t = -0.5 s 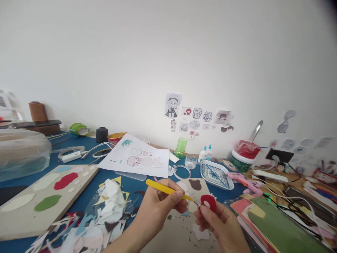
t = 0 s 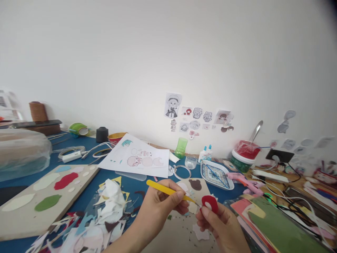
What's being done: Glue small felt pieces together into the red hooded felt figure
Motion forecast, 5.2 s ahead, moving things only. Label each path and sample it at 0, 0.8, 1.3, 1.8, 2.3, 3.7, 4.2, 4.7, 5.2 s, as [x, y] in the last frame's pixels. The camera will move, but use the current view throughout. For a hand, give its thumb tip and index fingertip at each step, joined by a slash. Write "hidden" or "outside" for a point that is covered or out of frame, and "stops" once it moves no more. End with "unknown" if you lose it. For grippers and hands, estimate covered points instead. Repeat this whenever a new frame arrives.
yellow tweezers: [170, 191] [169, 190] [178, 198] [178, 200] [178, 200] [176, 199] [176, 198] stops
red hooded felt figure: [210, 204] [207, 207] [203, 206] [200, 207] [200, 208] [199, 211] [199, 209] [199, 210] [198, 206]
left hand: [185, 188]/[182, 194] [180, 184]/[179, 198] [188, 198]/[186, 213] [192, 213]/[196, 223] [192, 217]/[193, 224] [193, 222]/[195, 229] [193, 220]/[196, 224] [192, 217]/[195, 226] [189, 215]/[191, 225]
right hand: [201, 205]/[199, 211] [199, 207]/[198, 213] [196, 208]/[194, 212] [196, 210]/[191, 211] [195, 211]/[189, 213] [194, 215]/[186, 217] [195, 212]/[189, 215] [194, 212]/[188, 218] [197, 207]/[189, 209]

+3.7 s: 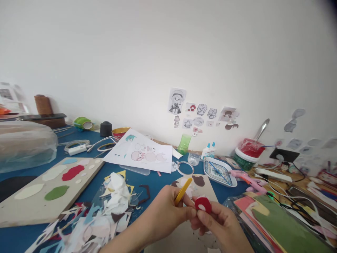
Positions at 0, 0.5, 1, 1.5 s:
left hand: [198, 216]/[200, 223] [198, 214]/[200, 218] [197, 212]/[199, 220] [193, 209]/[195, 219]
right hand: [199, 210]/[191, 211] [200, 207]/[193, 210] [199, 207]/[192, 212] [202, 202]/[193, 204]

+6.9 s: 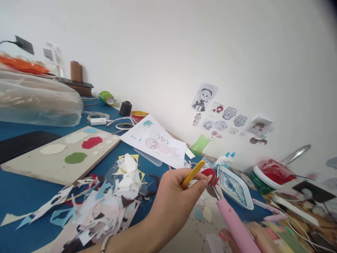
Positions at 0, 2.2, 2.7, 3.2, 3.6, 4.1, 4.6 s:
yellow tweezers: [191, 176] [183, 167] [190, 173] [193, 177] [198, 185] [194, 179] [202, 189]
red hooded felt figure: [210, 176] [202, 177] [205, 187] [210, 194] [215, 203] [221, 197] [226, 198]
pink hot glue gun: hidden hidden [289, 192] [259, 202] [279, 217] stops
left hand: [208, 181]/[208, 189] [202, 175]/[198, 182] [205, 184]/[200, 192] [212, 192]/[204, 198] [215, 200]/[210, 209] [212, 192]/[207, 199] [213, 199]/[208, 211]

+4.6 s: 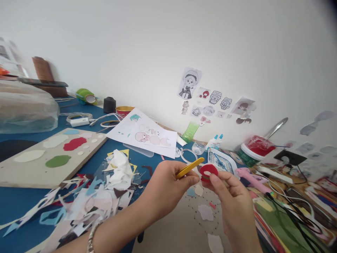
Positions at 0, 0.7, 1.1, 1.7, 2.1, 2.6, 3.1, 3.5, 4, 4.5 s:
yellow tweezers: [187, 169] [186, 169] [186, 169] [186, 169] [186, 169] [185, 167] [185, 166] [184, 167] [183, 167] [181, 164]
left hand: [197, 176]/[193, 187] [197, 176]/[198, 186] [197, 177]/[196, 187] [196, 178]/[194, 189] [198, 179]/[196, 188] [199, 180]/[198, 179] [200, 180]/[197, 183] [197, 181]/[196, 185] [199, 181]/[197, 186] [199, 173]/[196, 177]

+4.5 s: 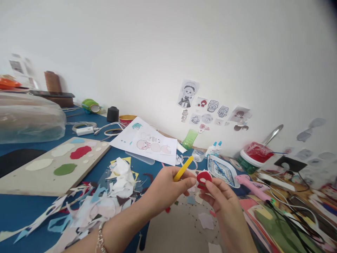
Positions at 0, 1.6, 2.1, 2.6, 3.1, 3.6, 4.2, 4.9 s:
yellow tweezers: [182, 171] [177, 165] [173, 162] [175, 162] [177, 167] [177, 168] [178, 169] [172, 162]
red hooded felt figure: [204, 179] [196, 174] [192, 170] [194, 173] [194, 179] [194, 181] [193, 183] [186, 172]
left hand: [198, 180]/[196, 183] [199, 173]/[187, 180] [194, 169]/[184, 175] [195, 171]/[186, 179] [196, 179]/[190, 185] [197, 178]/[192, 185] [196, 181]/[188, 184] [189, 169]/[181, 172]

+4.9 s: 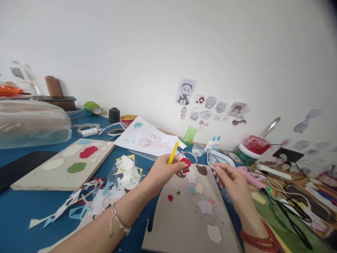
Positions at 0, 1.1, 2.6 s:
left hand: [188, 161]/[181, 164] [190, 167]/[182, 169] [191, 167]/[183, 170]
right hand: [215, 166]/[212, 166] [187, 194]/[185, 197] [192, 192]/[191, 197]

